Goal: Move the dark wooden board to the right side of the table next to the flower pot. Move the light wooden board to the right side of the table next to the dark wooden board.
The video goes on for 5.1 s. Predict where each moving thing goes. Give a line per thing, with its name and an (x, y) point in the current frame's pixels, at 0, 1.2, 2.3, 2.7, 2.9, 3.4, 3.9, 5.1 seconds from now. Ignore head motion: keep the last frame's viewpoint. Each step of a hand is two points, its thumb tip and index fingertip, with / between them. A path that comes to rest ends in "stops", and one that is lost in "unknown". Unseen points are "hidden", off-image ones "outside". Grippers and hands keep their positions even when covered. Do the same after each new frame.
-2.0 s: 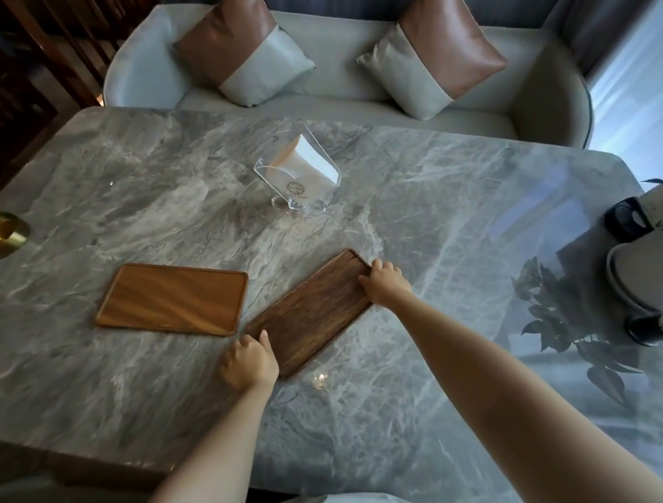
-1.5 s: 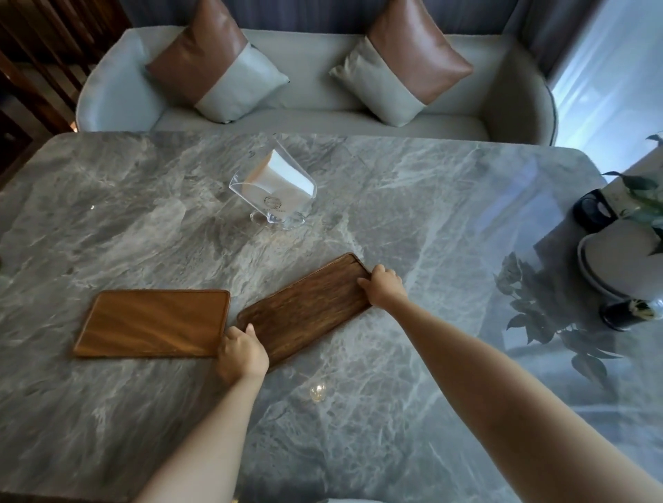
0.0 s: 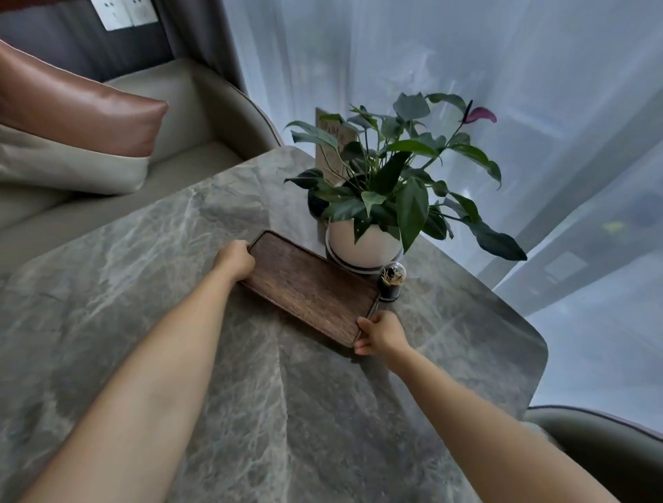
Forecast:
dark wooden board: (309, 287) (326, 288) (310, 279) stops
light wooden board: outside outside outside outside outside outside outside (216, 400)
left hand: (241, 258)/(249, 256) (271, 256)/(269, 239) outside outside unknown
right hand: (361, 320)/(365, 326) (357, 327)/(362, 330) (23, 347)/(56, 260) outside outside outside outside (275, 417)/(310, 399)

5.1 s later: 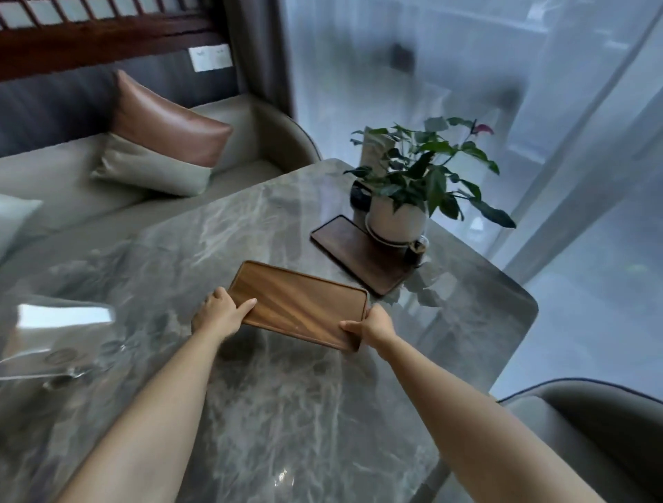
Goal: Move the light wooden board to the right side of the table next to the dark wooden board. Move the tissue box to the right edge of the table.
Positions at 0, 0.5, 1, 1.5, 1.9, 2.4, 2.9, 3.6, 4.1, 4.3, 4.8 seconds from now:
light wooden board: (299, 305) (325, 291) (325, 283) (325, 279) stops
clear acrylic tissue holder with white tissues: (57, 342) (57, 342) (57, 342) (57, 342) (57, 342) (57, 342) (57, 342) (68, 339) (159, 289) (255, 261) (452, 261)
left hand: (252, 297)/(218, 297) (297, 274)/(261, 264) (305, 272)/(271, 255) (303, 268)/(272, 246) (281, 257)/(262, 231) (143, 257)/(105, 218) outside (40, 364)/(14, 340) (136, 309)/(113, 274) (238, 276)/(218, 241) (434, 266)/(423, 243)
right hand: (337, 322)/(359, 318) (346, 316)/(365, 327) (340, 310)/(357, 322) (339, 306)/(355, 318) (345, 276)/(369, 278) (206, 246)/(236, 201) (40, 345)/(54, 267) (85, 340)/(95, 302) (178, 295)/(193, 259) (275, 270)/(290, 238) (474, 273)/(491, 250)

